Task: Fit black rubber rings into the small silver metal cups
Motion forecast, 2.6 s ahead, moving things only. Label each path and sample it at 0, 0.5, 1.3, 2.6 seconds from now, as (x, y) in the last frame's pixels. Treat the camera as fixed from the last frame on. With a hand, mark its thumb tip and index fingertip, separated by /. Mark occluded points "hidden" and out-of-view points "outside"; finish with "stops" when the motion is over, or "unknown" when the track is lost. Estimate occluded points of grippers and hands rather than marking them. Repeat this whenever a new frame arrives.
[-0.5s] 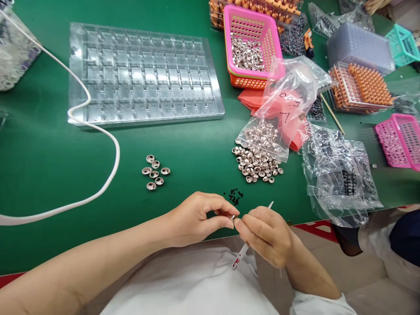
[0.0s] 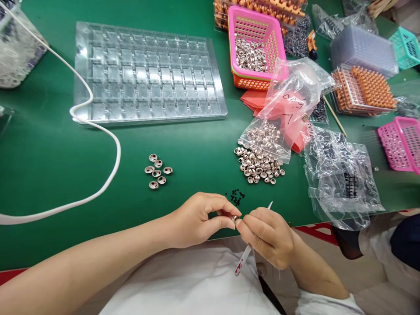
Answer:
small silver metal cup: (235, 219) (235, 219) (235, 219) (235, 208)
metal tweezers: (253, 238) (255, 238) (255, 236) (305, 218)
left hand: (234, 221)/(241, 221) (235, 222)/(241, 220) (235, 223)/(240, 222) (237, 215)/(239, 206)
right hand: (253, 239)/(236, 231) (255, 240)/(237, 230) (253, 239)/(238, 229) (320, 224)/(291, 210)

